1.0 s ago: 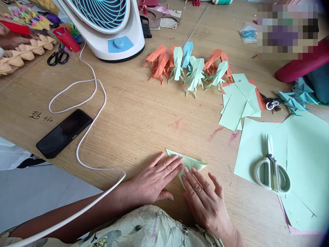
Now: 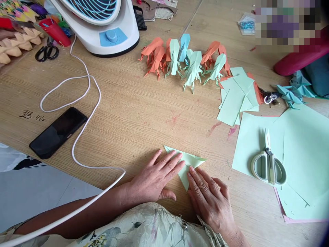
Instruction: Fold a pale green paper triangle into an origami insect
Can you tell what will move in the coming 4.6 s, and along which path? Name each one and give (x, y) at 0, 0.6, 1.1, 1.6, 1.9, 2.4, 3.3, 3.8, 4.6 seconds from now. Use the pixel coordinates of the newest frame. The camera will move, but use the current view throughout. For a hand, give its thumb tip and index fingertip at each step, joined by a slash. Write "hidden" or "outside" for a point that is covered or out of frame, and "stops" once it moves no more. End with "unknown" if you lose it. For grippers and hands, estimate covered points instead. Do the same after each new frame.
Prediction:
left hand: (179, 202)/(184, 164) (184, 207)/(188, 166) (185, 205)/(188, 166) (185, 205)/(188, 166) (184, 204)/(188, 166) (184, 204)/(188, 166) (184, 202)/(189, 167) (182, 197)/(189, 178) (179, 198)/(187, 177)
right hand: (191, 190)/(187, 175) (191, 190)/(188, 175) (195, 189)/(189, 175) (197, 190)/(190, 175) (198, 189)/(191, 174) (201, 188)/(193, 173) (207, 180)/(209, 163) (203, 167)/(204, 169) (203, 163)/(204, 167)

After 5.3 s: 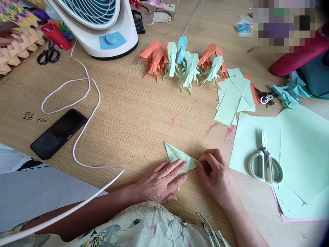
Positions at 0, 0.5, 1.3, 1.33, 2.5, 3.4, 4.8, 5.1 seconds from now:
left hand: (179, 201)/(187, 176) (180, 203)/(187, 176) (168, 166)/(172, 149) (168, 165)/(172, 148) (163, 143)/(163, 147) (160, 143)/(161, 147) (170, 151)/(172, 150) (177, 175)/(185, 163)
right hand: (198, 161)/(199, 165) (200, 171)/(196, 165) (196, 176)/(187, 168) (196, 176)/(187, 168) (186, 161)/(188, 163) (185, 162)/(187, 163) (186, 156)/(191, 161) (189, 160)/(191, 160)

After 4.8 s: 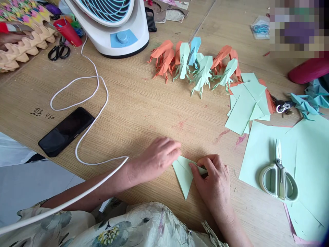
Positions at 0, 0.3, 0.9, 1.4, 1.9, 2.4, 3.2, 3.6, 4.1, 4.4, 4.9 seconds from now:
pale green folded paper triangle: (185, 171) (187, 172) (190, 172) (190, 171) (189, 171) (189, 171) (189, 170) (192, 171) (202, 173) (196, 168) (183, 169)
left hand: (177, 158)/(179, 157) (183, 183)/(192, 170) (179, 181)/(194, 173) (182, 188)/(195, 175) (181, 204)/(197, 176) (179, 206)/(196, 176) (184, 207)/(196, 176) (190, 175)/(192, 159) (203, 174)/(199, 157) (203, 163)/(192, 160) (204, 164)/(190, 161)
right hand: (193, 163)/(198, 169) (196, 168)/(198, 168) (204, 171)/(205, 169) (209, 165)/(209, 167) (200, 188)/(196, 171) (195, 191)/(195, 169) (201, 185)/(205, 166) (208, 187)/(215, 169) (206, 176)/(205, 178) (197, 166)/(206, 172) (190, 165)/(199, 174)

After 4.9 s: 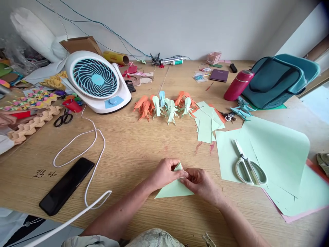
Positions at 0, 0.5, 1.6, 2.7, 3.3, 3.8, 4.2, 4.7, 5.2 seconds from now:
pale green folded paper triangle: (176, 185) (179, 185) (178, 176) (171, 155) (168, 148) (156, 143) (153, 142) (164, 125) (166, 125)
white-handled scissors: (247, 165) (247, 165) (247, 165) (247, 165) (247, 165) (243, 161) (246, 162) (196, 170) (192, 176)
left hand: (189, 174)/(179, 176) (179, 154)/(178, 160) (174, 166)/(171, 166) (167, 161)/(169, 160) (171, 155)/(168, 154) (160, 147)/(158, 148) (158, 145)/(160, 145) (171, 129)/(177, 131) (175, 129)/(178, 130)
right hand: (181, 180)/(190, 185) (183, 180)/(191, 185) (183, 175)/(188, 178) (178, 163)/(181, 167) (200, 156)/(201, 150) (237, 161)/(245, 161) (242, 165)/(252, 170) (195, 175)/(186, 174) (191, 183)/(184, 184)

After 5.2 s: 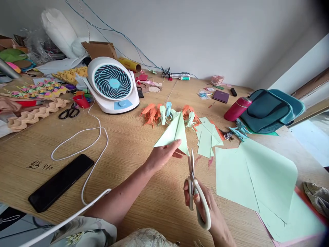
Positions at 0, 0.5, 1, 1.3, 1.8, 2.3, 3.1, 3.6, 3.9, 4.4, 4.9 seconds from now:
pale green folded paper triangle: (175, 135) (176, 136) (176, 135) (176, 136) (177, 136) (177, 137) (177, 136) (180, 135) (182, 137) (193, 160) (186, 173)
white-handled scissors: (194, 187) (195, 186) (195, 186) (195, 187) (195, 187) (196, 187) (198, 186) (224, 170) (244, 182) (247, 186) (247, 186)
left hand: (184, 141)/(185, 142) (185, 142)/(183, 144) (184, 142)/(184, 142) (183, 143)/(184, 142) (184, 143)/(184, 141) (185, 144)/(184, 144) (184, 143)/(185, 142) (187, 144)/(184, 140) (186, 147)/(183, 142) (195, 169)/(197, 159) (190, 176)/(189, 171)
right hand: (194, 193)/(185, 194) (193, 193)/(187, 195) (191, 191)/(188, 196) (191, 190)/(189, 198) (190, 191)/(187, 197) (191, 190)/(188, 198) (193, 187)/(188, 194) (222, 175)/(224, 175) (245, 186)/(247, 185) (215, 168)/(211, 161) unknown

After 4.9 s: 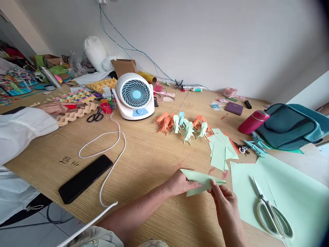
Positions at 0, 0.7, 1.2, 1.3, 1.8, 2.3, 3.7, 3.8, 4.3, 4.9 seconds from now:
pale green folded paper triangle: (200, 182) (193, 171) (193, 169) (192, 169) (192, 171) (193, 168) (193, 179) (192, 176) (196, 167) (196, 183)
left hand: (205, 186)/(203, 181) (195, 172)/(193, 172) (193, 169)/(190, 172) (193, 169)/(190, 172) (193, 171)/(189, 174) (190, 165)/(185, 171) (193, 167)/(189, 178) (189, 162)/(192, 175) (200, 178)/(198, 169) (194, 181)/(197, 176)

